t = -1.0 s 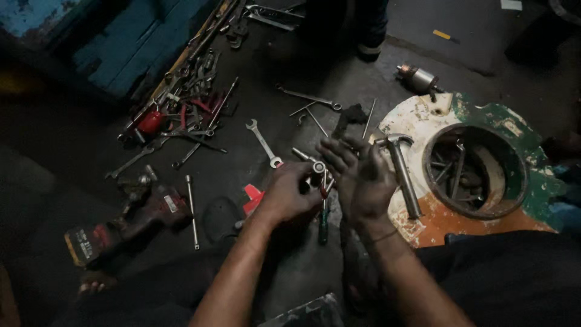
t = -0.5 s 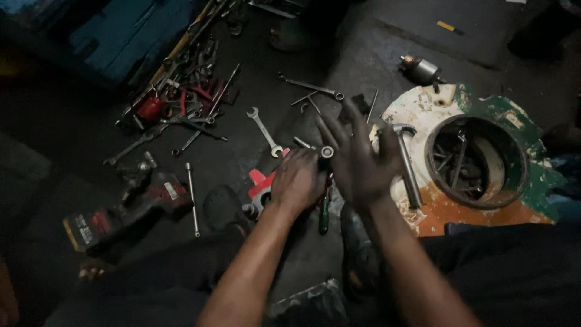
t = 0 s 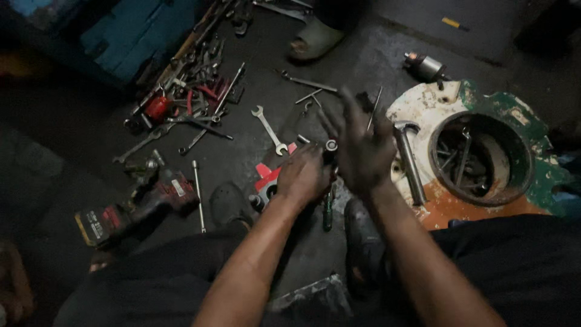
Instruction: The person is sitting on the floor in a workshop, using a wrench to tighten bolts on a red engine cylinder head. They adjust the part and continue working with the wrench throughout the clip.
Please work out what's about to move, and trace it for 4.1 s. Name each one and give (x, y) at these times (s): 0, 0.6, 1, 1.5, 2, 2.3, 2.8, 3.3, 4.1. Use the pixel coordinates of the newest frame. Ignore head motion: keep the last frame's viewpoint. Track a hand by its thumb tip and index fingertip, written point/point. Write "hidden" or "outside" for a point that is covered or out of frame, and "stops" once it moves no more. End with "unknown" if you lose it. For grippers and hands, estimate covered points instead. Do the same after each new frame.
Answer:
right hand: (386, 107)/(337, 84) (377, 114)/(334, 95) (350, 108)/(320, 91) (356, 174)/(341, 128) (372, 196)/(353, 167) (358, 89)/(332, 90) (385, 128)/(364, 124) (389, 154)/(359, 149) (360, 103)/(329, 99)

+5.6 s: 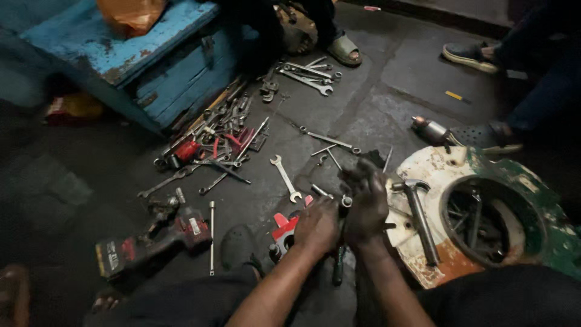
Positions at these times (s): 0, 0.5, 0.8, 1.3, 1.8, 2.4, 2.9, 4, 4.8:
left hand: (342, 211)/(340, 195) (342, 221)/(336, 206) (344, 214)/(338, 196) (336, 209)/(339, 196) (341, 215)/(330, 210) (344, 224)/(335, 211) (346, 213)/(338, 204) (336, 216)/(338, 203) (345, 221)/(337, 196)
right hand: (387, 168)/(372, 151) (383, 148)/(375, 138) (385, 151)/(372, 142) (376, 151)/(368, 143) (383, 149)/(366, 142) (333, 162)/(322, 183) (374, 156)/(364, 173) (346, 211)/(334, 186) (346, 206)/(352, 194)

